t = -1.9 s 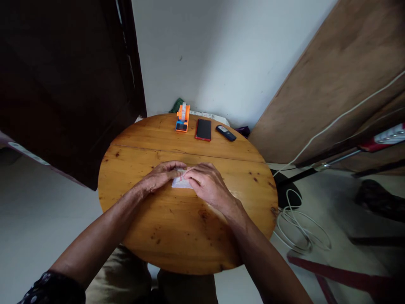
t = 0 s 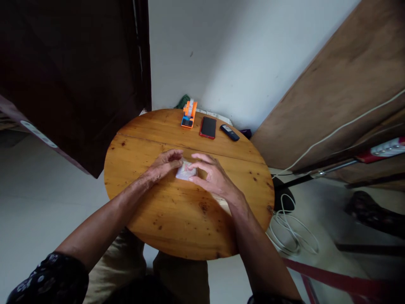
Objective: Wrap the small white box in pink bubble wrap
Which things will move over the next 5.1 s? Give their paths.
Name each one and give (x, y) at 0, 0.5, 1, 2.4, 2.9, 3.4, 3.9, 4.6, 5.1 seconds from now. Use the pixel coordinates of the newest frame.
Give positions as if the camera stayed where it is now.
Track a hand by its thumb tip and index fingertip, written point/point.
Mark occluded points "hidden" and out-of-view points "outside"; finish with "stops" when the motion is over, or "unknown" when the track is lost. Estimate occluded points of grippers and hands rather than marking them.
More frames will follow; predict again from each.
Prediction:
small white box with red logo: (187, 171) (187, 171) (187, 170) (189, 171) (191, 174) (191, 178) (194, 181) (188, 186) (189, 175)
pink bubble wrap sheet: (187, 171) (187, 172) (187, 171) (189, 172) (191, 174) (194, 173) (197, 169) (190, 176) (191, 166)
left hand: (183, 163)/(183, 154) (183, 162)/(183, 156) (184, 165)/(183, 153) (184, 163)/(184, 157) (194, 173)/(189, 153) (194, 181)/(192, 153) (198, 178)/(190, 150) (187, 173)/(194, 158) (186, 159)/(180, 150)
right hand: (191, 177)/(188, 170) (197, 167)/(191, 169) (192, 178)/(188, 154) (196, 165)/(194, 168) (200, 159)/(198, 163) (213, 150)/(210, 148) (205, 155)/(204, 150) (195, 161)/(198, 160) (211, 150)/(210, 155)

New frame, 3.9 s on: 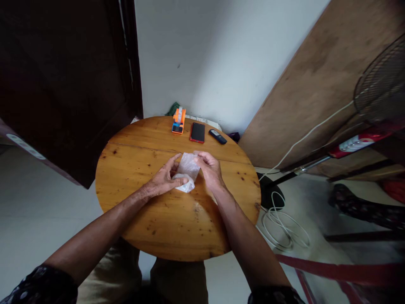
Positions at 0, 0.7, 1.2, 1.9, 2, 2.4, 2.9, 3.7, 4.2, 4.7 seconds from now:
small white box with red logo: (185, 183) (180, 189) (180, 179) (180, 179) (180, 179) (180, 179) (180, 179) (180, 179) (180, 179) (191, 170)
pink bubble wrap sheet: (187, 172) (183, 179) (183, 169) (184, 168) (183, 168) (182, 168) (182, 168) (178, 183) (179, 183) (182, 180)
left hand: (189, 180)/(181, 154) (178, 176)/(185, 162) (177, 163)/(171, 155) (167, 161)/(166, 157) (166, 161)/(165, 157) (165, 160)/(164, 149) (162, 159)/(166, 156) (175, 177)/(179, 158) (176, 186)/(181, 158) (183, 190)/(183, 161)
right hand: (194, 158)/(194, 154) (185, 164)/(189, 164) (200, 153)/(200, 158) (200, 168)/(199, 159) (202, 168)/(201, 159) (198, 160)/(197, 163) (203, 162)/(200, 166) (203, 165)/(203, 155) (197, 171)/(187, 164) (193, 177)/(188, 166)

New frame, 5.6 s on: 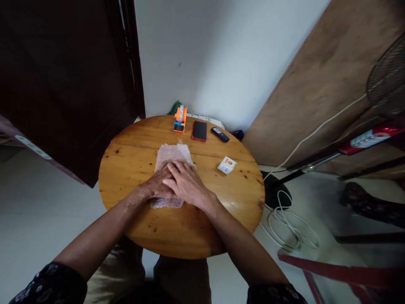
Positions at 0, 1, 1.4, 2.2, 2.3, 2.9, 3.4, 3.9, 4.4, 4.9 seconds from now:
small white box with red logo: (227, 165) (227, 165) (227, 165) (195, 160) (193, 163) (184, 166) (179, 172) stops
pink bubble wrap sheet: (173, 169) (181, 175) (176, 177) (176, 177) (176, 177) (176, 177) (176, 177) (176, 177) (176, 175) (182, 162)
left hand: (182, 190)/(188, 171) (175, 187)/(179, 169) (192, 198)/(197, 177) (193, 204)/(199, 179) (191, 199)/(199, 180) (171, 177)/(178, 167) (171, 173)/(177, 163) (171, 174)/(177, 163) (170, 174)/(180, 163) (178, 169)/(181, 164)
right hand: (164, 180)/(167, 166) (199, 183)/(195, 167) (201, 184)/(196, 168) (194, 161)/(194, 153) (191, 163)/(191, 158) (185, 174)/(183, 158) (187, 179)/(180, 164) (185, 180)/(179, 165) (186, 211)/(186, 200) (190, 175)/(187, 180)

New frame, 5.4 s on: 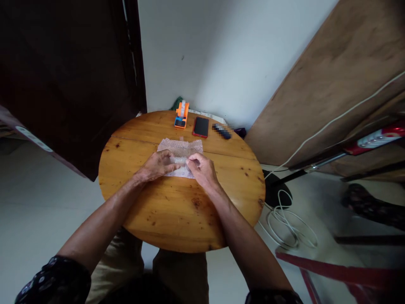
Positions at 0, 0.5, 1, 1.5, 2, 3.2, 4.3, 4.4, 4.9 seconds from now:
left hand: (181, 166)/(173, 162) (181, 168)/(172, 165) (180, 167)/(172, 165) (178, 166)/(174, 162) (161, 163)/(162, 159) (176, 167)/(178, 168) (180, 172)/(185, 173) stops
right hand: (188, 161)/(187, 163) (189, 163)/(191, 166) (194, 172)/(192, 164) (179, 175)/(176, 173) (174, 176)/(172, 171) (180, 175)/(177, 162) (196, 172)/(200, 159) (197, 172)/(200, 160) (187, 163)/(191, 155)

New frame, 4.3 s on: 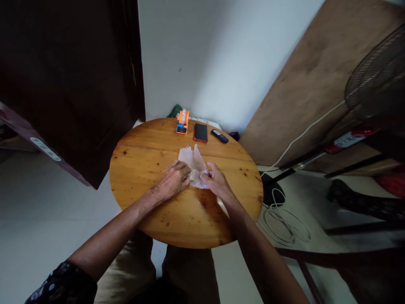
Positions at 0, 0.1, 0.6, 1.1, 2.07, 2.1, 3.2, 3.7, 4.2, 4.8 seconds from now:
small white box with red logo: (195, 176) (195, 176) hidden hidden (187, 170) (187, 171) (191, 179) (188, 182) (188, 181) (192, 178)
pink bubble wrap sheet: (194, 167) (194, 167) (191, 164) (188, 163) (188, 165) (188, 165) (189, 166) (185, 177) (184, 180) (185, 172)
left hand: (187, 175)/(191, 176) (187, 176)/(192, 176) (189, 176)/(193, 177) (187, 176)/(191, 158) (186, 173)/(191, 169) (186, 173)/(190, 169) (183, 172)/(181, 167) (179, 181)/(187, 170) (177, 182)/(187, 170) (188, 170)/(189, 168)
right hand: (200, 174)/(202, 162) (200, 174)/(202, 163) (193, 167)/(195, 159) (191, 174)/(190, 159) (203, 163)/(203, 156) (203, 164)/(203, 158) (190, 165)/(190, 165) (192, 183)/(185, 179) (192, 184)/(180, 176) (187, 168)/(185, 165)

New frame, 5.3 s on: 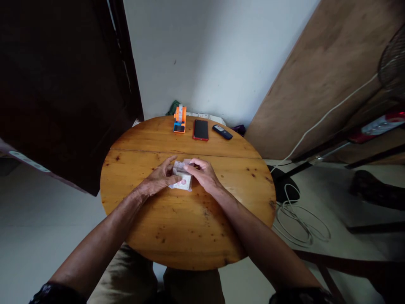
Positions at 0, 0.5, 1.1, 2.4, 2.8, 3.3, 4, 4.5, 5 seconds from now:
left hand: (181, 178)/(176, 156) (182, 178)/(179, 158) (184, 179)/(180, 158) (184, 177)/(183, 165) (182, 174)/(181, 172) (180, 173)/(181, 171) (179, 172)/(179, 167) (179, 172)/(179, 171) (181, 172)/(180, 171)
right hand: (183, 167)/(185, 169) (189, 164)/(188, 155) (192, 161)/(190, 157) (188, 162)/(186, 158) (185, 168)/(182, 164) (185, 174)/(177, 172) (186, 177)/(174, 174) (189, 177)/(174, 173) (193, 172)/(184, 169)

